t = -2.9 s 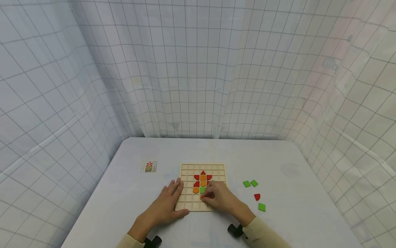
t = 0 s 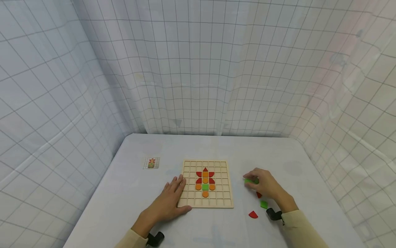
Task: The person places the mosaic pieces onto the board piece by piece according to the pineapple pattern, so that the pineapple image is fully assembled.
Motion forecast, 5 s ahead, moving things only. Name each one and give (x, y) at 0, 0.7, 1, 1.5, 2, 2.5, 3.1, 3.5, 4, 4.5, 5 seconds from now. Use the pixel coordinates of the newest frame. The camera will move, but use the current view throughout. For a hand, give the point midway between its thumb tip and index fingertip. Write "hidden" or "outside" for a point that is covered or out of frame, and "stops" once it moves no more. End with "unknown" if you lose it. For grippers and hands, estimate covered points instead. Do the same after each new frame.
green square tile: (247, 181) (237, 185) (230, 189) (219, 194) (214, 196) stops
right hand: (238, 182) (228, 187) (221, 190) (212, 195) (207, 197) (204, 197) (207, 194) (214, 190) (231, 182) (246, 180) (248, 182)

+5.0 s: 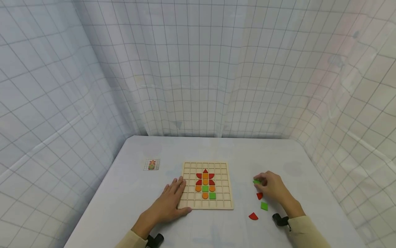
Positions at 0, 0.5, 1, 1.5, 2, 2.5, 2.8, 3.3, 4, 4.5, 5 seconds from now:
green square tile: (257, 183) (256, 182) (252, 181) (239, 183) (222, 188) (207, 194) (202, 196) (199, 196) stops
right hand: (248, 183) (248, 182) (244, 181) (231, 183) (214, 189) (200, 195) (195, 197) (192, 198) (193, 197) (211, 194) (234, 195)

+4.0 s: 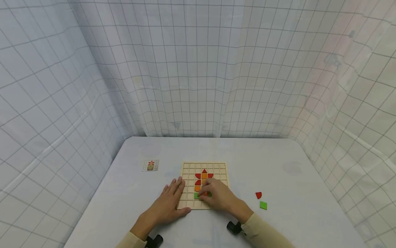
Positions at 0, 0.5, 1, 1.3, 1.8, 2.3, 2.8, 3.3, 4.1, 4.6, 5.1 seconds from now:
green square tile: (263, 205) (263, 205) (263, 205) (263, 205) (263, 205) (263, 204) (261, 202) (253, 198) (227, 198) (212, 202) (207, 205)
right hand: (192, 197) (211, 194) (233, 195) (244, 198) (254, 205) (254, 205) (252, 203) (245, 200) (220, 199) (206, 203) (200, 206)

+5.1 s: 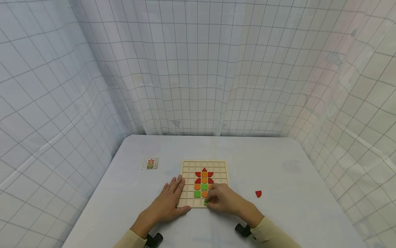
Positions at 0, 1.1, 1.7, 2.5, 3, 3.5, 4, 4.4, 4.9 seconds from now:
red quarter-circle tile: (252, 214) (252, 214) (252, 214) (252, 214) (251, 209) (250, 205) (249, 205) (248, 203) (245, 200)
right hand: (200, 204) (197, 204) (203, 202) (239, 206) (242, 210) (241, 206) (240, 205) (239, 205) (236, 202)

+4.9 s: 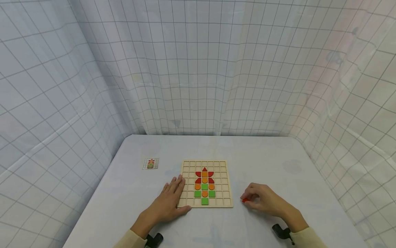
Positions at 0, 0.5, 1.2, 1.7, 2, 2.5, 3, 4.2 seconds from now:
red quarter-circle tile: (246, 200) (237, 197) (222, 201) (216, 203) (213, 203) stops
right hand: (237, 202) (229, 199) (213, 203) (208, 205) (206, 204) (204, 204) (206, 203) (244, 192)

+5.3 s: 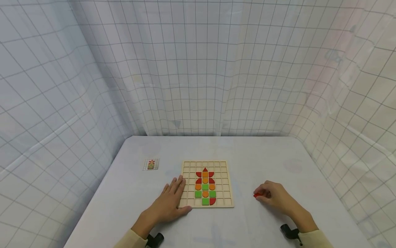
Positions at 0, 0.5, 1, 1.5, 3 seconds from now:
red quarter-circle tile: (257, 195) (253, 195) (240, 193) (221, 195) (198, 202)
right hand: (248, 197) (245, 197) (232, 195) (215, 197) (192, 205)

